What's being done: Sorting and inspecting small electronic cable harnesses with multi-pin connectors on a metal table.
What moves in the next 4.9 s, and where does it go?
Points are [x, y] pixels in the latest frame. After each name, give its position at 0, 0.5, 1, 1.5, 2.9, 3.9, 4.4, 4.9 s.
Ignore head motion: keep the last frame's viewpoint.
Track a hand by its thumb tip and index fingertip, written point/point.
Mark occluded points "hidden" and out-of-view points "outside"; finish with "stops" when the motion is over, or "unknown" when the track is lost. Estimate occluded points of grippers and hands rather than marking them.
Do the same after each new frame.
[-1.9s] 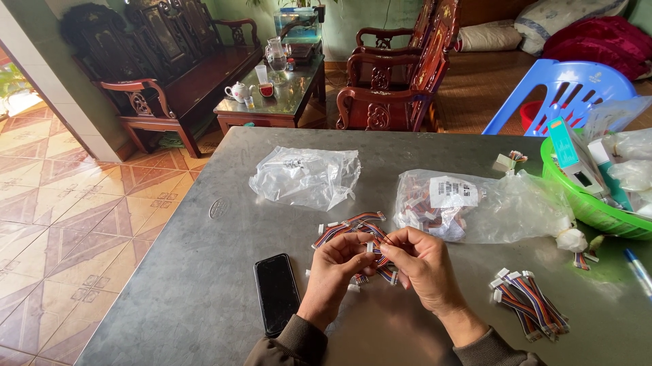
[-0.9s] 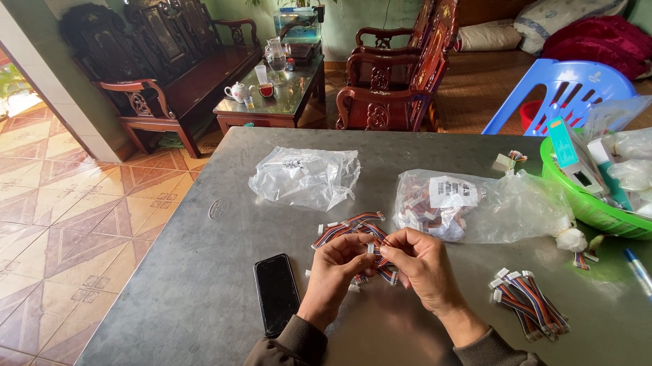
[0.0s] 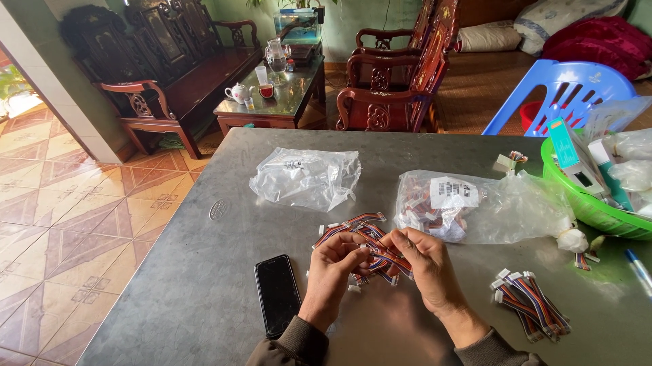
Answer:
left hand: [367, 249]/[368, 245] [370, 250]/[368, 247] [369, 249]/[369, 248] [369, 245]/[369, 250] [372, 247]/[370, 252] [378, 259]/[376, 247] stops
right hand: [393, 233]/[378, 247] [379, 249]/[376, 254] [378, 250]/[378, 257] [379, 251]/[379, 257] [384, 249]/[386, 256] [395, 252]/[396, 259] [392, 251]/[396, 260] [389, 251]/[394, 260]

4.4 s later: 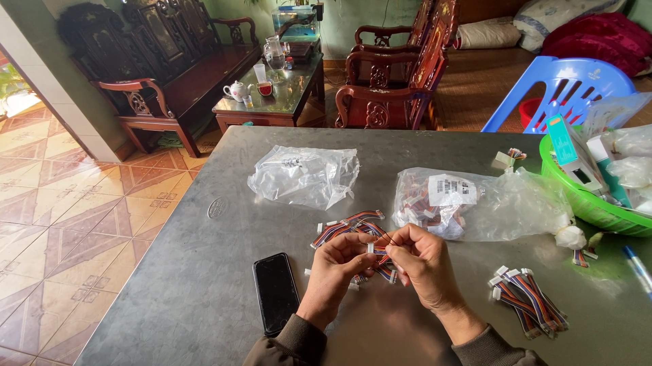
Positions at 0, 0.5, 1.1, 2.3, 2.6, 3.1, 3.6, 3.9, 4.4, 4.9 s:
right hand: [391, 248]/[394, 257] [388, 248]/[392, 257] [387, 248]/[390, 252] [384, 247]/[388, 250] [383, 249]/[387, 251] [383, 247]/[386, 250] [382, 245]/[383, 250] [381, 247]/[384, 254] [398, 223]/[376, 245] [379, 245]/[377, 249]

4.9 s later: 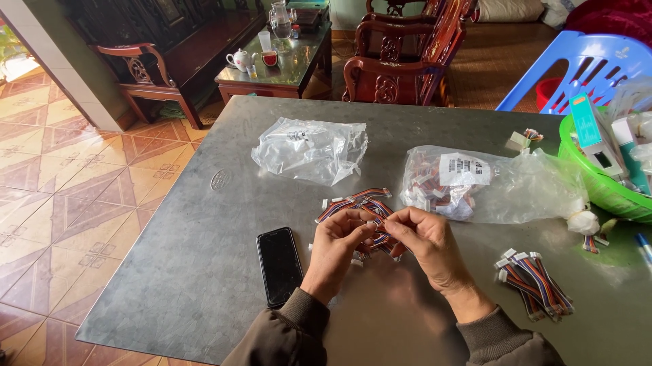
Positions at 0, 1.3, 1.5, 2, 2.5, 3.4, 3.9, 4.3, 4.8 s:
left hand: [375, 225]/[375, 218] [379, 224]/[379, 225] [379, 225]/[381, 225] [379, 224]/[380, 224] [385, 236]/[384, 219] stops
right hand: [386, 221]/[384, 226] [387, 227]/[390, 232] [388, 225]/[390, 230] [388, 224]/[389, 227] [397, 223]/[400, 228] [398, 227]/[403, 234] [397, 226]/[402, 232] stops

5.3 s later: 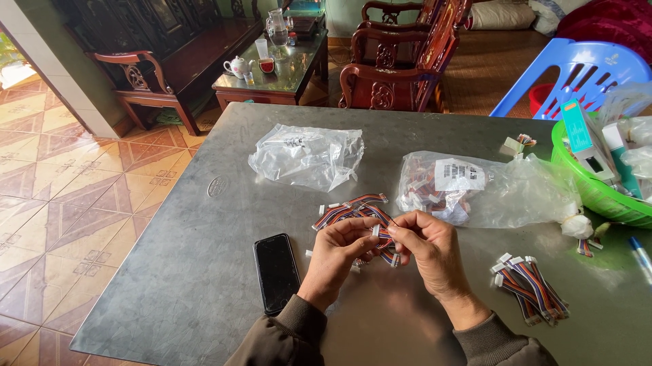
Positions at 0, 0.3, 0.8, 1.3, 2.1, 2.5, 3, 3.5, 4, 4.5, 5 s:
left hand: [378, 239]/[377, 223] [377, 240]/[377, 223] [377, 240]/[377, 223] [377, 237]/[381, 224] [377, 237]/[382, 225] [375, 237]/[380, 225] [375, 231]/[373, 237] stops
right hand: [389, 228]/[392, 236] [389, 229]/[393, 236] [388, 228]/[392, 236] [391, 228]/[394, 239] [389, 230]/[393, 243] [386, 232]/[390, 243] [380, 235]/[384, 247] [381, 232]/[381, 240] [384, 233]/[384, 241] [384, 235]/[384, 243] [388, 231]/[388, 239]

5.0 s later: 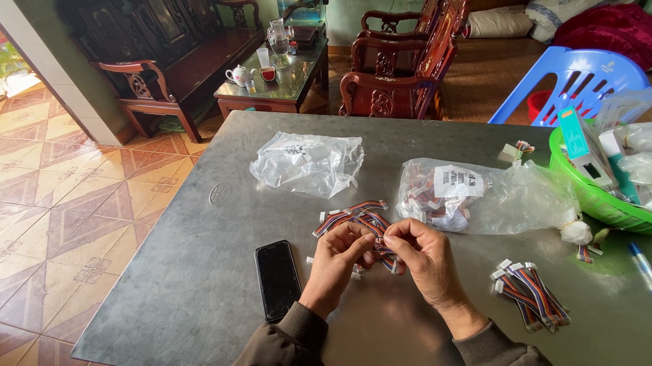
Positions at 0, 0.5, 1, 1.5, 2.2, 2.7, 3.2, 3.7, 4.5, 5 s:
left hand: [373, 235]/[371, 244] [374, 243]/[377, 235] stops

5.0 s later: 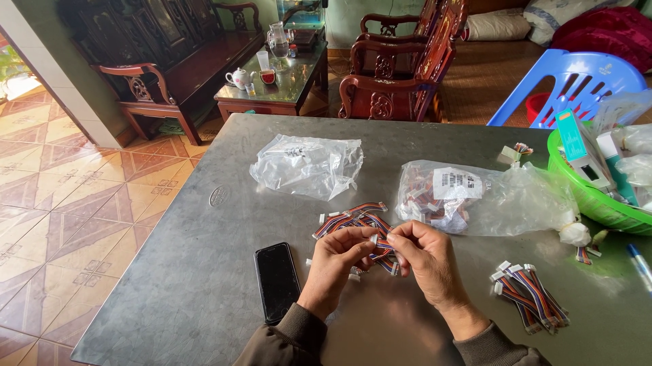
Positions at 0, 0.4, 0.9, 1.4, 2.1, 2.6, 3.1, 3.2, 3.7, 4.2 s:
multicolored cable harness with white connectors: [387, 247] [386, 248] [384, 249] [385, 247] [387, 248] [507, 269] [529, 294] stops
multicolored cable harness with white connectors: hidden hidden hidden hidden hidden [404, 244] [404, 244] [404, 244] [381, 252] [386, 227]
left hand: [373, 242]/[378, 234] [374, 244]/[379, 235] [372, 244]/[377, 235] [371, 240]/[374, 230] [355, 226]/[367, 234] [339, 221]/[349, 219] [337, 221]/[345, 220] [337, 221]/[346, 221] [337, 221]/[345, 222] [370, 234]/[371, 228]
right hand: [391, 237]/[392, 249] [389, 239]/[391, 249] [386, 243]/[389, 252] [383, 244]/[386, 254] [388, 242]/[391, 252] [502, 258]/[506, 258] [493, 256]/[498, 251] [448, 250]/[448, 243] [379, 263]/[378, 256] [382, 231]/[382, 230]

